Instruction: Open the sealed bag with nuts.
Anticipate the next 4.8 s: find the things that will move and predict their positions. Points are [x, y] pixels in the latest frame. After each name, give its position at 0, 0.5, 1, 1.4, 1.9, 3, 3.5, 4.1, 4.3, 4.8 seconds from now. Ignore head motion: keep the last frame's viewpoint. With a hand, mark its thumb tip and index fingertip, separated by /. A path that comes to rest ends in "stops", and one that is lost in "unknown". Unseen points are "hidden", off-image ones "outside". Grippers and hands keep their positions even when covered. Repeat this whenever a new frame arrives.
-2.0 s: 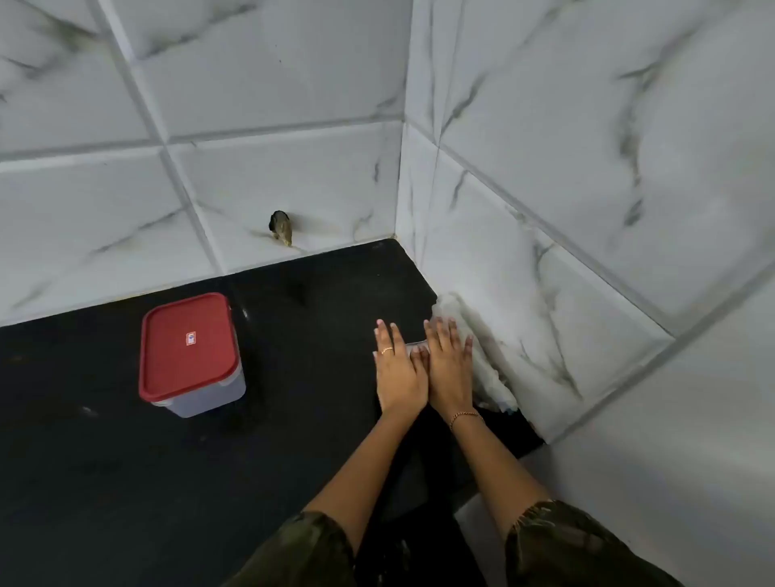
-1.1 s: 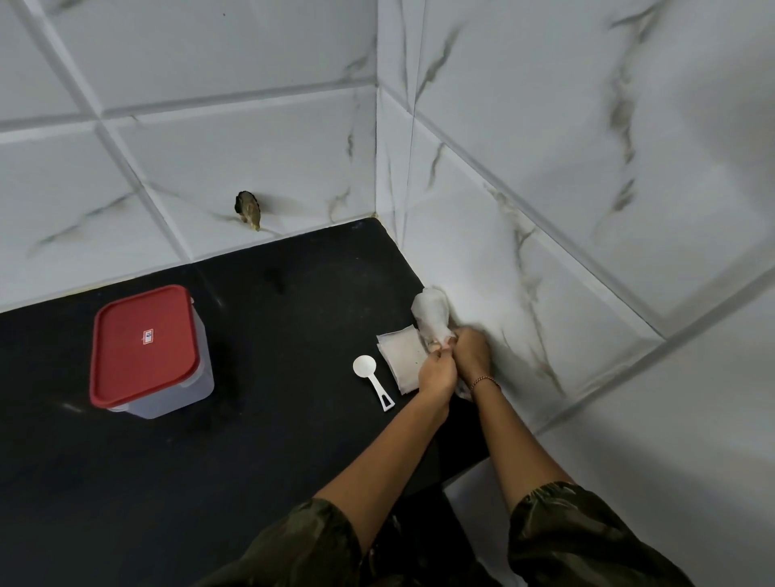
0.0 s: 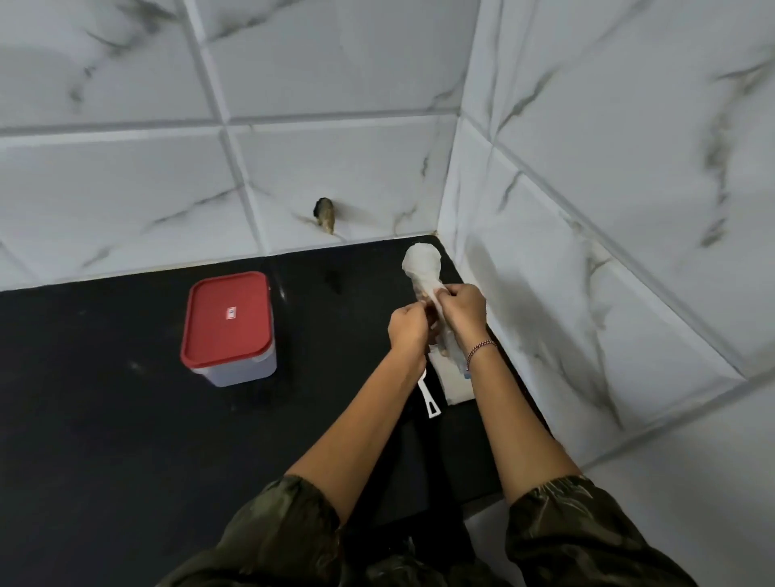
translucent zip bag of nuts with blue seal: [434, 309] [361, 352] [354, 369] [360, 363] [358, 362] [352, 355] [357, 353] [353, 336] [338, 340] [338, 334]
left hand: [425, 311]/[440, 310] [351, 342]/[359, 347] [348, 361]/[351, 367] [354, 349]/[350, 349] [349, 326]/[350, 326] [342, 288]/[352, 295] [338, 260]/[341, 272] [313, 274]/[312, 268] [311, 269]/[325, 268] [308, 256]/[311, 229]
right hand: [440, 289]/[431, 298] [361, 330]/[363, 325] [362, 357]/[352, 348] [352, 354]/[354, 357] [355, 307]/[362, 318] [362, 273]/[347, 284] [340, 274]/[342, 267] [376, 264]/[370, 253] [344, 254]/[345, 229] [345, 244]/[335, 237]

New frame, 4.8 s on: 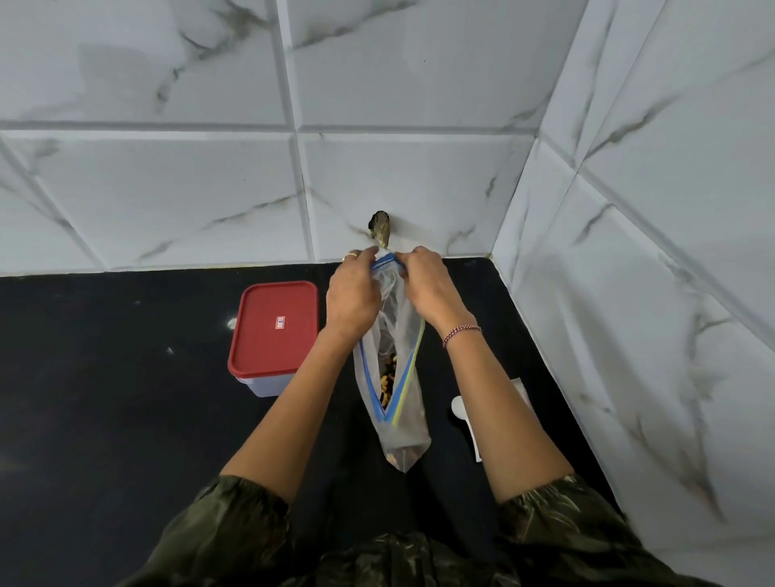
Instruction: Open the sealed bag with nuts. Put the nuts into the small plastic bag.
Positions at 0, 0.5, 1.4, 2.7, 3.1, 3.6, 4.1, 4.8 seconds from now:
translucent zip bag of nuts with blue seal: [392, 363] [399, 363] [392, 369] [398, 377] [391, 374] [398, 376] [406, 386] [398, 374]
left hand: [367, 275]/[372, 246] [368, 272]/[368, 279] [369, 355]/[341, 357] [362, 369]/[381, 366] [346, 314]/[318, 312] [349, 318]/[362, 299] [400, 318]/[373, 330] [358, 320]/[369, 330]
right hand: [407, 265]/[396, 256] [410, 264]/[405, 260] [383, 357]/[422, 384] [434, 376]/[444, 395] [453, 310]/[460, 294] [405, 287]/[398, 276] [413, 289]/[410, 288] [417, 307]/[408, 310]

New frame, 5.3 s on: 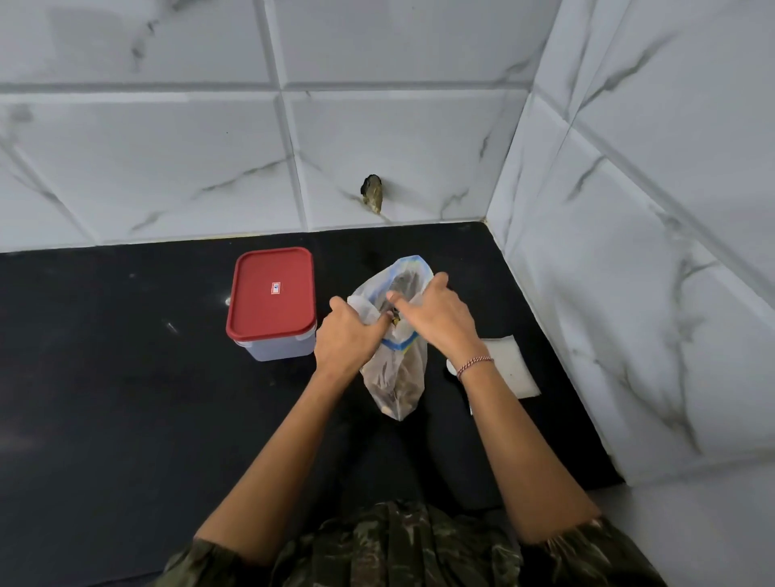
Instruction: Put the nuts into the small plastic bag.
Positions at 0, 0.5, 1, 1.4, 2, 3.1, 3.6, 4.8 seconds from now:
translucent zip bag of nuts with blue seal: [395, 338] [395, 338] [403, 337] [405, 348] [411, 362] [404, 355] [405, 364] [402, 364]
left hand: [390, 309]/[353, 312] [375, 344]/[359, 339] [365, 354]/[373, 342] [371, 332]/[394, 343] [398, 319]/[382, 299] [384, 321]/[349, 309] [389, 370]/[373, 374] [359, 352]/[360, 368]
right hand: [391, 290]/[428, 285] [397, 353]/[395, 356] [429, 350]/[424, 345] [432, 361]/[421, 356] [414, 327]/[409, 279] [417, 320]/[425, 312] [413, 366]/[441, 371] [436, 357]/[447, 362]

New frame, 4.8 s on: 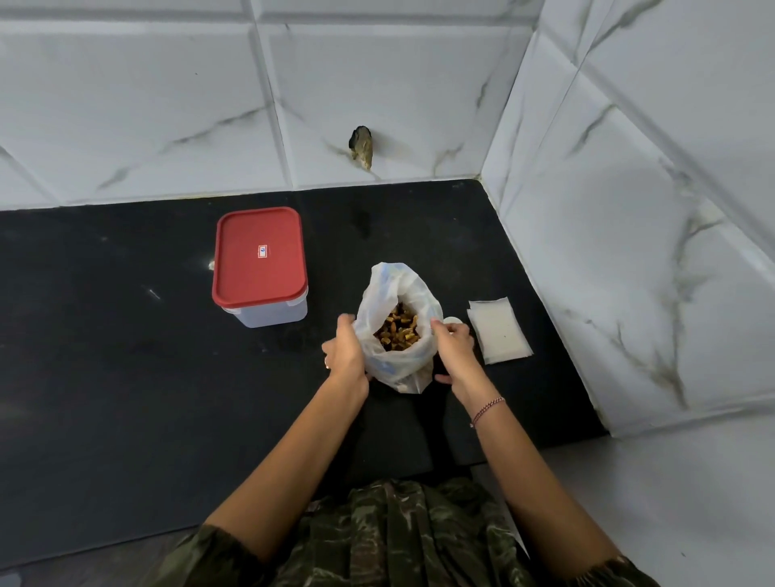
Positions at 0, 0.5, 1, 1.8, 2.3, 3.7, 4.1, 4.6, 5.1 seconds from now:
left hand: [353, 317]/[354, 333] [384, 314]/[387, 272] [366, 277]/[376, 286] [376, 328]/[348, 330] [394, 361]/[390, 364] [360, 289]/[366, 300] [358, 292]/[353, 291] [365, 332]/[345, 344] [355, 349]/[357, 344]
right hand: [431, 321]/[442, 325] [410, 305]/[402, 265] [420, 285]/[407, 289] [410, 326]/[442, 315] [421, 347]/[419, 342] [408, 292]/[396, 283] [405, 285]/[402, 281] [422, 327]/[432, 314] [434, 340]/[429, 335]

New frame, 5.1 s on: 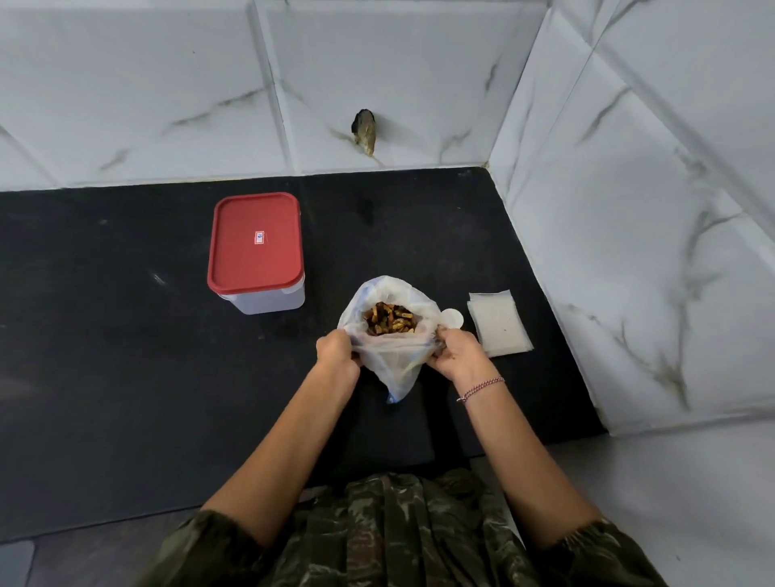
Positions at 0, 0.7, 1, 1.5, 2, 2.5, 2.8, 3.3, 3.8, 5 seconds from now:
left hand: [351, 339]/[354, 333] [393, 343]/[386, 359] [395, 356]/[387, 355] [401, 353]/[392, 352] [377, 370]/[370, 362] [380, 361]/[350, 338] [369, 317]/[349, 283] [362, 287]/[373, 282] [362, 276]/[369, 268] [376, 277]/[381, 282]
right hand: [432, 331]/[427, 327] [412, 335]/[419, 357] [408, 332]/[400, 356] [398, 355]/[399, 350] [411, 365]/[405, 353] [409, 366]/[435, 344] [409, 312]/[412, 280] [396, 289]/[385, 269] [398, 272]/[392, 268] [395, 274]/[390, 275]

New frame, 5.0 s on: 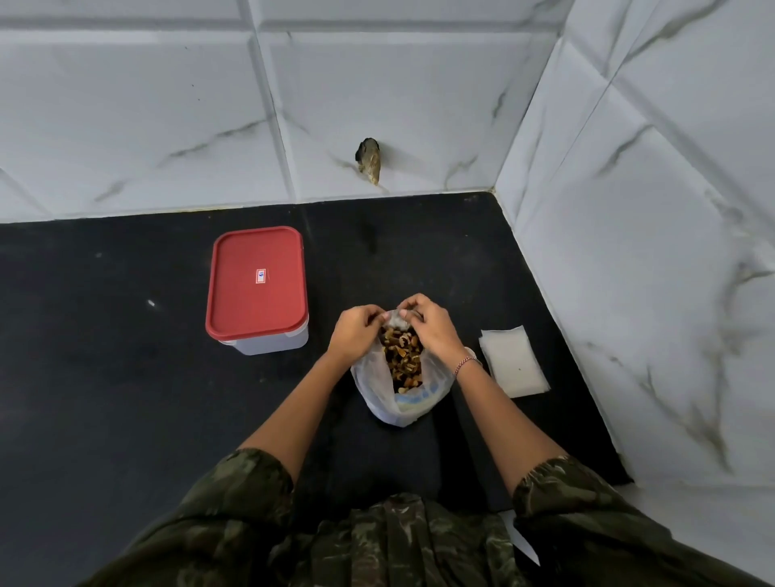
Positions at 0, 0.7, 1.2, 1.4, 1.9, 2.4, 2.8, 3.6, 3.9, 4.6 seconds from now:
translucent zip bag of nuts with blue seal: [402, 366] [399, 368] [401, 374] [401, 375] [395, 375] [399, 377] [401, 379] [398, 380] [398, 383] [399, 376]
left hand: [383, 314]/[389, 318] [374, 366]/[354, 365] [364, 401]/[370, 384] [364, 396]/[371, 382] [363, 386]/[345, 355] [400, 408]/[391, 420] [400, 408]/[384, 411] [381, 422]/[361, 410] [355, 389]/[331, 374] [355, 375]/[371, 370]
right hand: [403, 311]/[398, 311] [424, 365]/[441, 363] [451, 365]/[448, 360] [447, 373]/[447, 358] [440, 370]/[441, 363] [417, 394]/[431, 404] [413, 400]/[421, 408] [424, 417]/[439, 410] [441, 374]/[458, 338] [433, 357]/[426, 348]

